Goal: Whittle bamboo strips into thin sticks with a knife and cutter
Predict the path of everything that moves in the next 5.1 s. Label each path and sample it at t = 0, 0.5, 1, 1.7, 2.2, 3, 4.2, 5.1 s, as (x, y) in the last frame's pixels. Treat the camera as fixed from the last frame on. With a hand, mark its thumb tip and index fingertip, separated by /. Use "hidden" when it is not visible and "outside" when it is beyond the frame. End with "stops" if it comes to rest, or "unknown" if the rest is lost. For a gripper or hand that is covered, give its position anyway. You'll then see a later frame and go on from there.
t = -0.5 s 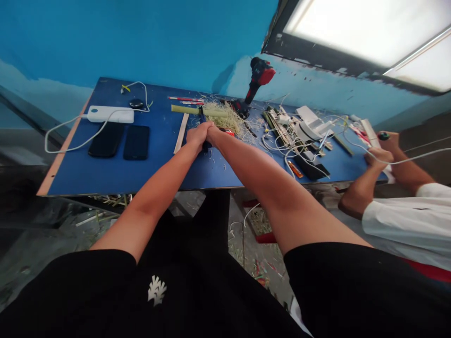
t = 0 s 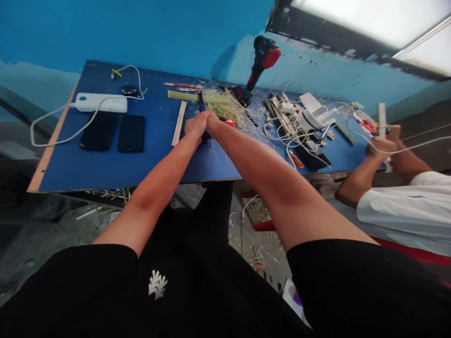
green bamboo strip: hidden (200, 98) (203, 96) (206, 92) (223, 83) (210, 81) (221, 82) (222, 84)

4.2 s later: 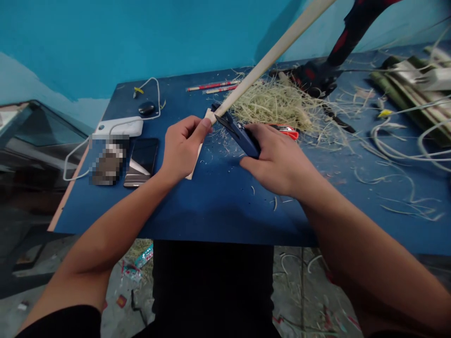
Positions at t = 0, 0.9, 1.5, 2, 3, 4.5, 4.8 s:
dark blue cutter shears: (240, 135) (242, 137) (242, 136) (243, 138) (259, 130) (264, 129) (259, 132)
green bamboo strip: (261, 68) (263, 72) (264, 70) (267, 80) (270, 79) (274, 75) (262, 80)
left hand: (211, 112)/(209, 136) (217, 119)/(203, 138) (216, 120)/(203, 138) (220, 122)/(209, 141) (225, 118)/(209, 138) (230, 108)/(213, 143) (226, 104)/(220, 148)
right hand: (241, 157)/(234, 131) (244, 157)/(234, 128) (244, 156)/(234, 132) (231, 154)/(239, 143) (237, 150)/(241, 141) (241, 149)/(245, 136) (241, 147)/(245, 135)

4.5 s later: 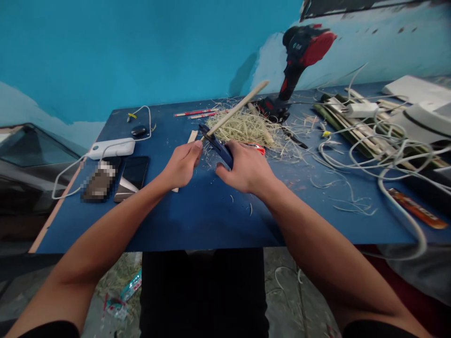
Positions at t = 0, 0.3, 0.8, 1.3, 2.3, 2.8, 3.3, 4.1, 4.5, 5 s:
dark blue cutter shears: (221, 149) (218, 151) (221, 152) (221, 147) (244, 144) (243, 158) stops
green bamboo strip: (231, 113) (225, 116) (227, 118) (204, 149) (180, 150) (186, 152) (192, 155) (192, 157) (164, 139) (167, 145)
long bamboo strip with pale inner side: (192, 138) (192, 138) (192, 138) (192, 138) (192, 138) (192, 138) (192, 138) (192, 138) (181, 163) (186, 152)
short bamboo piece: hidden hidden hidden (232, 87) (225, 142) (214, 147) (202, 152) (202, 153) (175, 134) (179, 141)
left hand: (204, 134)/(194, 160) (201, 130)/(200, 163) (205, 142)/(202, 162) (206, 147)/(201, 165) (184, 143)/(187, 144) (190, 146)/(189, 144) (196, 154)/(192, 150) (200, 154)/(197, 151) (173, 135)/(168, 132) (175, 143)/(171, 139)
right hand: (218, 164)/(222, 153) (218, 162)/(222, 153) (223, 163)/(227, 160) (220, 156)/(228, 159) (240, 150)/(256, 135) (224, 149)/(226, 146) (200, 166)/(202, 166) (201, 169)/(198, 166) (180, 172)/(189, 174) (191, 165)/(194, 168)

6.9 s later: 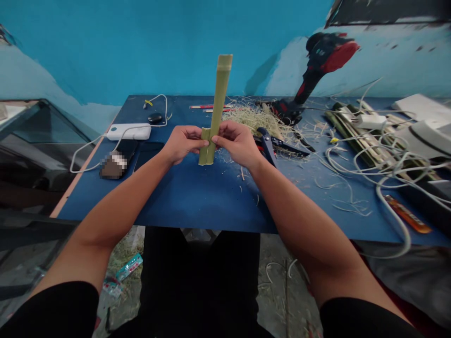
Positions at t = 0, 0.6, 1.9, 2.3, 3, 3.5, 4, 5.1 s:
dark blue cutter shears: (268, 145) (268, 145) (268, 145) (268, 145) (271, 142) (290, 139) (319, 109) (242, 135)
right hand: (207, 138)/(212, 135) (208, 140)/(217, 138) (208, 143)/(214, 140) (208, 143)/(214, 140) (262, 163)/(288, 136) (285, 152)/(305, 127) (323, 126)/(328, 99) (241, 146)/(241, 138)

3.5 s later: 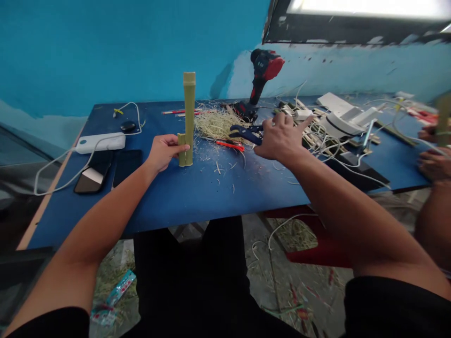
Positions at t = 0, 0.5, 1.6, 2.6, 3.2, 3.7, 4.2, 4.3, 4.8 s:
dark blue cutter shears: (251, 135) (265, 110) (213, 136) (218, 152) (219, 153) (202, 141) stops
green bamboo strip: (182, 150) (182, 150) (183, 150) (183, 159) (180, 154) hidden hidden hidden hidden
long bamboo strip with pale inner side: (190, 117) (189, 119) (195, 112) (204, 132) (202, 137) (198, 117) (199, 115) (202, 113) (205, 120)
left hand: (190, 148)/(183, 146) (191, 148)/(182, 146) (191, 147)/(184, 147) (196, 156)/(188, 154) (193, 151)/(186, 148) (180, 135)/(179, 149) (181, 135)/(180, 150) (184, 135)/(182, 153) (191, 137)/(184, 157)
right hand: (249, 146)/(260, 124) (270, 123)/(270, 102) (213, 145)/(212, 138) (212, 164)/(224, 167) (212, 164)/(223, 166) (200, 152)/(208, 156) (198, 151)/(204, 154) (199, 152)/(203, 155) (201, 154)/(203, 151)

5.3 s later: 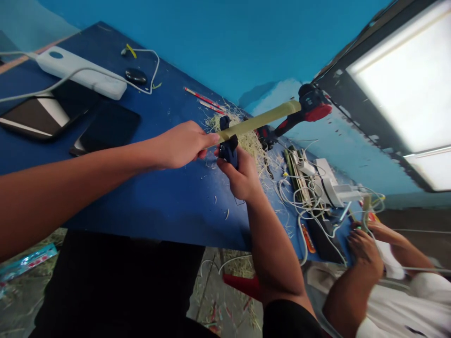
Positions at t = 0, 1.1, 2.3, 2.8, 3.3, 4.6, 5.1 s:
dark blue cutter shears: (228, 148) (232, 152) (230, 146) (226, 147) (223, 144) (222, 139) (230, 143)
long bamboo strip with pale inner side: (250, 124) (259, 131) (248, 119) (242, 109) hidden (233, 105) (241, 109)
left hand: (219, 137)/(204, 159) (220, 141)/(206, 161) (216, 127)/(198, 148) (213, 122)/(193, 142) unknown
right hand: (217, 160)/(216, 153) (222, 166)/(217, 160) (219, 157)/(219, 155) (206, 166)/(218, 160) (216, 162)/(221, 161) (219, 155)/(222, 155) (226, 163)/(222, 157)

